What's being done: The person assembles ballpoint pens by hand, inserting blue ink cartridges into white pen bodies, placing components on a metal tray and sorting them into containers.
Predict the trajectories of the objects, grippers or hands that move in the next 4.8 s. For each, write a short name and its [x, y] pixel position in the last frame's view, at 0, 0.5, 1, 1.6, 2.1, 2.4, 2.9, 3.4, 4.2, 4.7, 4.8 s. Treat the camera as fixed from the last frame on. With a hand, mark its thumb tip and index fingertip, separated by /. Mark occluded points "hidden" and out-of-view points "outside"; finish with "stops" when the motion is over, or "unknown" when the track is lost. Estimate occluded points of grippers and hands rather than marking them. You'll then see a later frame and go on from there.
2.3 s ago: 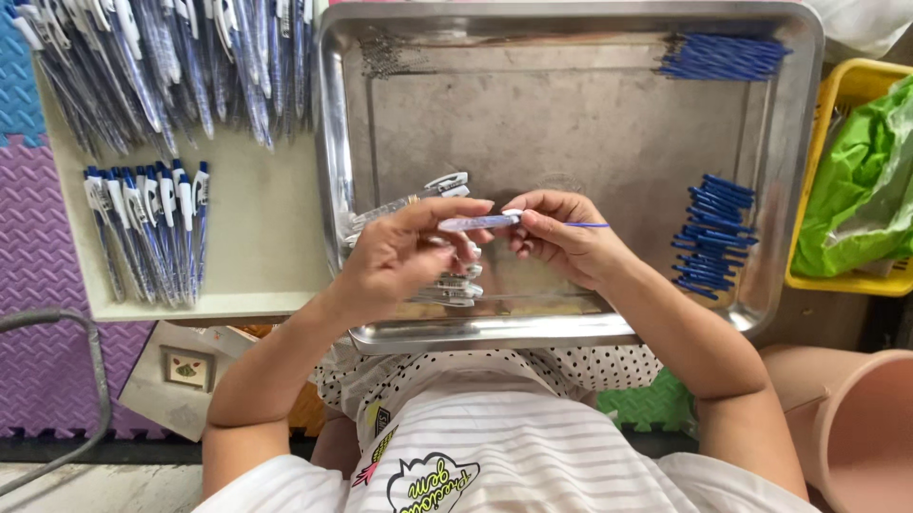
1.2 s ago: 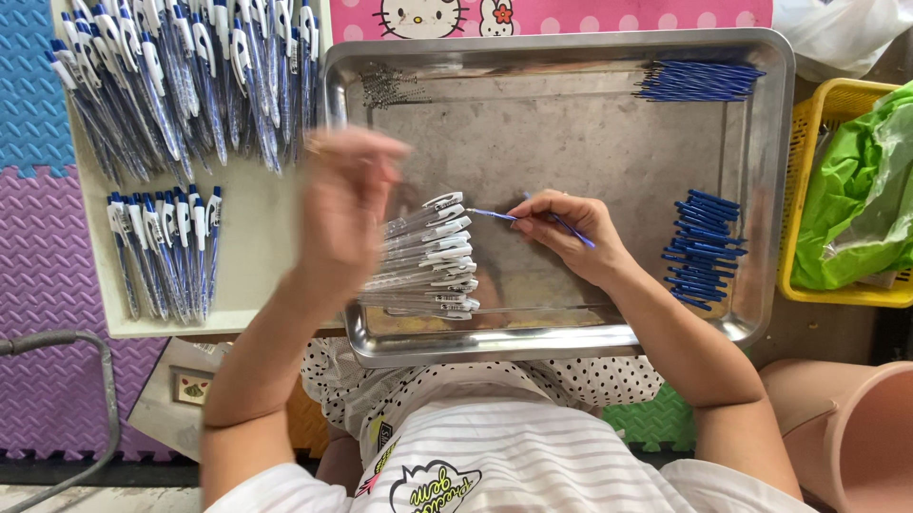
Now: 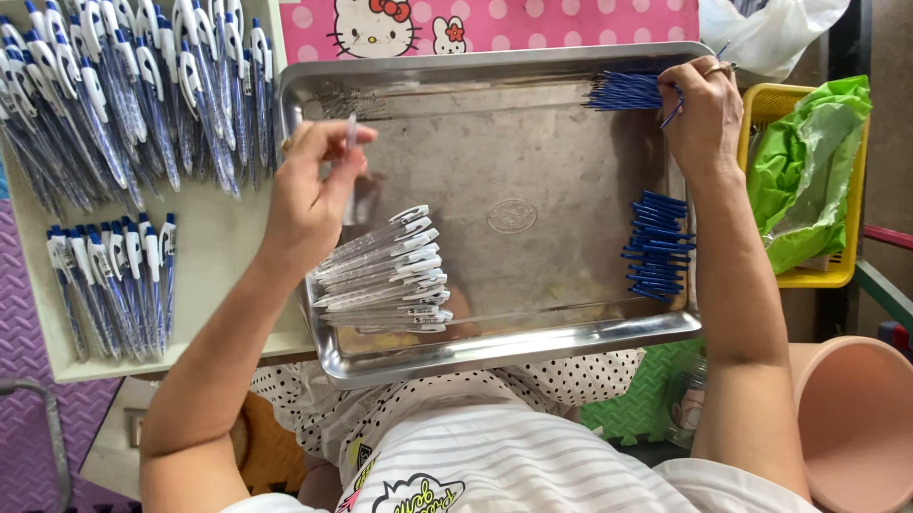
clear pen barrel with white clip: [351, 150] [394, 278] [372, 199] [364, 219] [377, 215] stops
thin blue ink refill: [676, 108] [482, 261] [442, 180] [427, 192] [536, 186] [529, 178] [527, 234] [540, 302] [514, 346] stops
clear pen barrel with white clip: hidden hidden [144, 277] [148, 273] [143, 287] [164, 292] [267, 309] [432, 332] [433, 323] [419, 322] [419, 321]
blue pen plunger: hidden hidden hidden hidden [166, 247] [181, 254] [232, 264] [432, 275] [430, 269] [428, 278] [428, 278]
clear pen barrel with white clip: [168, 278] [168, 278] [168, 278] [162, 264] [195, 285] stops
blue pen plunger: [171, 218] [171, 218] [171, 218] [166, 218] [213, 233] stops
left hand: [356, 151]/[368, 138] [389, 291]/[380, 276] [110, 323]/[84, 312] [179, 282]/[158, 273] [142, 289]/[140, 281] [186, 285]/[165, 274] [251, 299]/[250, 289] [437, 345]/[430, 280] [434, 335]/[424, 273] [435, 338]/[416, 282] [433, 339]/[415, 281]
right hand: [665, 87]/[661, 76] [444, 275]/[436, 264] [415, 196]/[403, 185] [399, 236]/[384, 196] [580, 166]/[522, 202] [496, 194]/[508, 185] [487, 259]/[507, 242] [484, 308]/[502, 304] [447, 325]/[455, 332] stops

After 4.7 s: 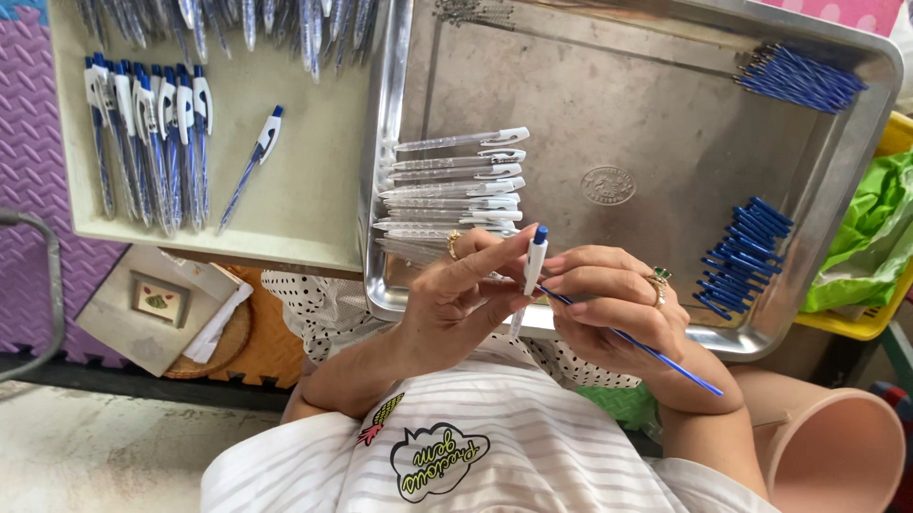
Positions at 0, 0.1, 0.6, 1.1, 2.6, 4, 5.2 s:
thin blue ink refill: [631, 341] [634, 335] [648, 326] [619, 373] [865, 268] [630, 241] [636, 192]
clear pen barrel with white clip: [528, 282] [529, 282] [527, 289] [515, 299] [479, 288] [517, 274] [402, 175]
blue pen plunger: [541, 234] [542, 234] [555, 254] [549, 227] [824, 188] hidden hidden
left hand: [527, 301]/[527, 235] [526, 302]/[528, 234] [528, 305]/[527, 247] [522, 316]/[523, 238] [469, 288]/[480, 247] [522, 279]/[534, 237] [342, 122]/[367, 79]
right hand: [549, 296]/[570, 309] [549, 297]/[571, 311] [557, 301]/[585, 312] [549, 311]/[559, 336] [848, 206]/[847, 199] [562, 241]/[560, 221] [593, 170]/[584, 159]

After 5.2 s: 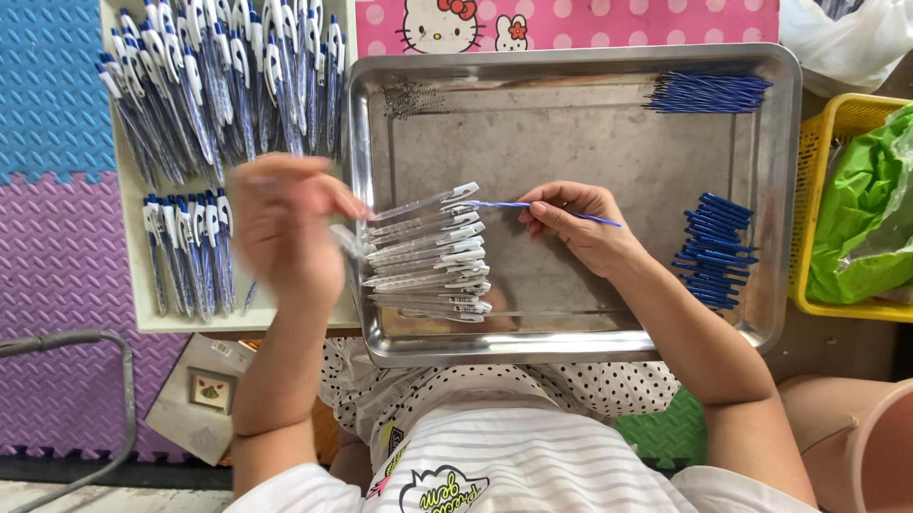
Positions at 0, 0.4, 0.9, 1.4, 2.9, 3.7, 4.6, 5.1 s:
thin blue ink refill: [578, 215] [575, 218] [758, 144] [762, 109] [474, 222] [605, 265] [558, 337] [555, 341]
clear pen barrel with white clip: [335, 231] [392, 202] [385, 104] [385, 181] [417, 202] stops
thin blue ink refill: [502, 204] [511, 203] [698, 89] [711, 85] hidden hidden hidden hidden
clear pen barrel with white clip: [262, 253] [262, 253] [262, 253] [262, 253] [257, 245] [490, 262] [472, 263] [469, 261]
blue pen plunger: [279, 207] [279, 207] [279, 207] [279, 207] [287, 201] [489, 213] [461, 249] [453, 242]
left hand: [284, 202]/[307, 172] [457, 186]/[459, 197] [429, 95]/[429, 100] [364, 115]/[384, 89] [267, 252]/[263, 235] [500, 277]/[495, 240] [486, 283]/[474, 252] [479, 281]/[465, 252]
right hand: [535, 205]/[528, 197] [526, 210]/[524, 197] [735, 112]/[729, 103] [759, 78]/[749, 68] [444, 225]/[430, 215] [524, 268]/[545, 262] [507, 287]/[500, 289] [501, 285]/[498, 291]

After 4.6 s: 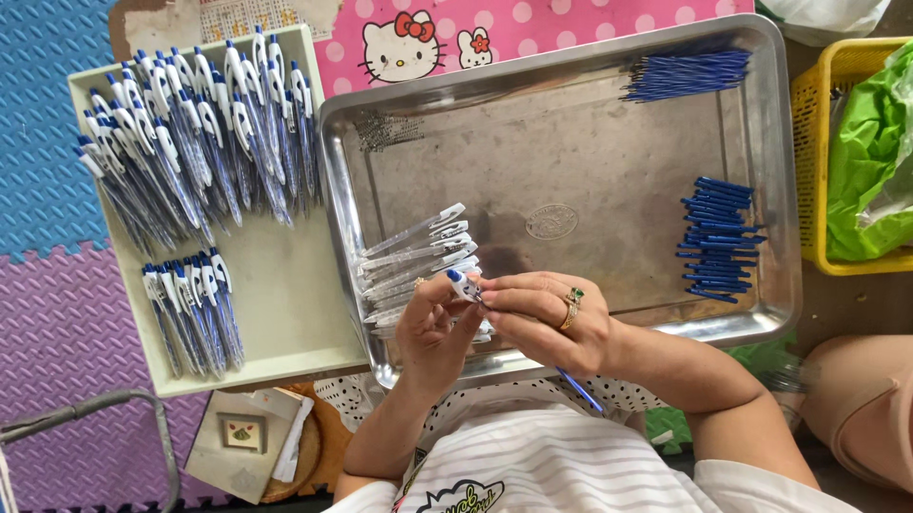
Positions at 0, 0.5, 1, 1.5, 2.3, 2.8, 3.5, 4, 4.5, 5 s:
thin blue ink refill: [556, 368] [555, 372] [562, 377] [555, 384] [574, 282] [599, 270] [600, 318] [754, 246] [581, 261] [574, 243]
clear pen barrel with white clip: [465, 291] [462, 290] [459, 299] [461, 304] [510, 322] [509, 347] [476, 340] [476, 331] [475, 296] [425, 258]
blue pen plunger: [454, 275] [445, 270] [441, 283] [446, 292] [515, 269] [524, 274] [509, 296] [725, 203] hidden hidden
left hand: [484, 307]/[467, 277] [477, 306]/[458, 279] [478, 315]/[460, 288] [481, 315]/[459, 293] [517, 338]/[518, 311] [518, 359]/[523, 325] [485, 350]/[484, 313] [480, 342]/[481, 304] [449, 308]/[456, 252] [395, 271]/[416, 247]
right hand: [497, 322]/[492, 323] [491, 321]/[489, 326] [497, 327]/[491, 329] [493, 329]/[491, 334] [500, 287]/[510, 272] [529, 248]/[512, 257] [539, 287]/[522, 287] [751, 210]/[747, 207] [512, 256]/[500, 249] [522, 241]/[508, 234]

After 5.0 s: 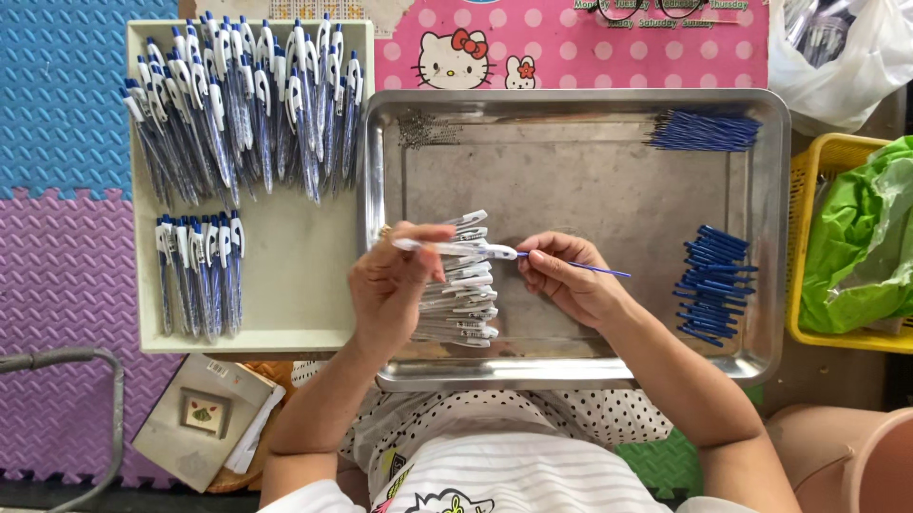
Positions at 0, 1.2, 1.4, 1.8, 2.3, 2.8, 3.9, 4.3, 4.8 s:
thin blue ink refill: [585, 266] [717, 221] [736, 226] [740, 227] [767, 156] [670, 234] [499, 253] [496, 244] [473, 292]
clear pen barrel with white clip: [456, 249] [539, 253] [563, 260] [550, 226] [414, 119] [451, 177] [421, 226] stops
thin blue ink refill: [522, 255] [692, 120] [730, 125] [726, 168] [717, 118] hidden hidden hidden hidden
left hand: [429, 255]/[449, 238] [528, 257]/[543, 255] [605, 295]/[591, 271] [567, 210]/[579, 191] [443, 111]/[435, 102] [418, 142]/[436, 138] [110, 356]/[175, 351] [109, 342]/[186, 340] [149, 337]/[256, 325]
right hand: [536, 256]/[524, 248] [687, 173]/[692, 145] [719, 177]/[713, 155] [735, 177]/[725, 165] [754, 125]/[752, 118] [623, 186]/[612, 170] [463, 239]/[460, 224] [462, 233]/[453, 212] [518, 204]/[498, 159]

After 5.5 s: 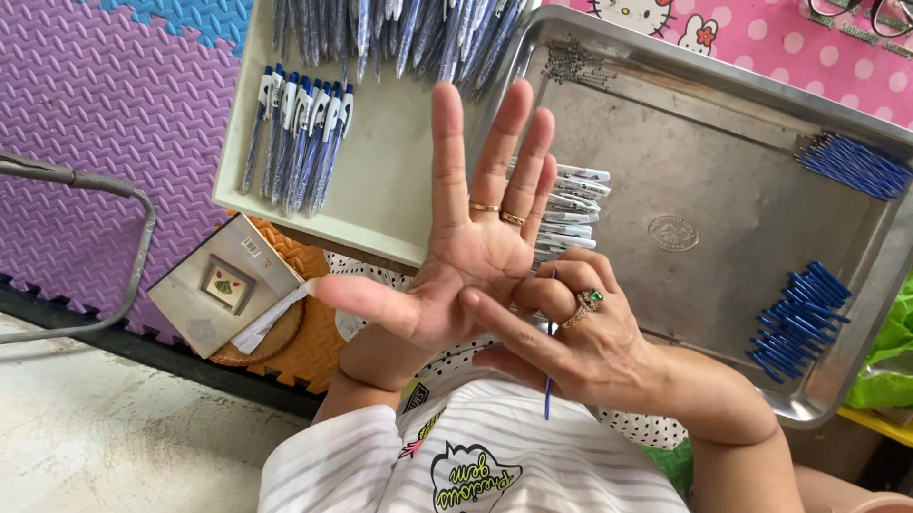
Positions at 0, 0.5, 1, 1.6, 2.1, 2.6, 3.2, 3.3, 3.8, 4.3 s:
thin blue ink refill: [551, 346] [546, 358] [598, 399] [729, 362] [735, 314] [738, 291] [813, 289] [813, 288] [787, 295] [807, 340]
blue and white ballpoint pen: [257, 128] [257, 128] [257, 128] [257, 128] [257, 128] [257, 128] [260, 111] [262, 106] [544, 162] [711, 264]
left hand: [324, 297]/[449, 97] [342, 295]/[464, 103] [518, 270]/[584, 150] [290, 238]/[305, 244] [381, 271]/[384, 271] [189, 241]/[212, 220] [266, 122]/[251, 104] [265, 123]/[253, 106] [509, 175]/[509, 147] [687, 283]/[710, 245]
right hand: [476, 353]/[476, 295] [477, 374]/[468, 320] [599, 351]/[608, 317] [740, 328]/[699, 276] [748, 279]/[699, 247] [718, 250]/[736, 236] [784, 265]/[737, 247] [764, 260]/[729, 249] [698, 275]/[707, 273] [728, 297]/[753, 311]

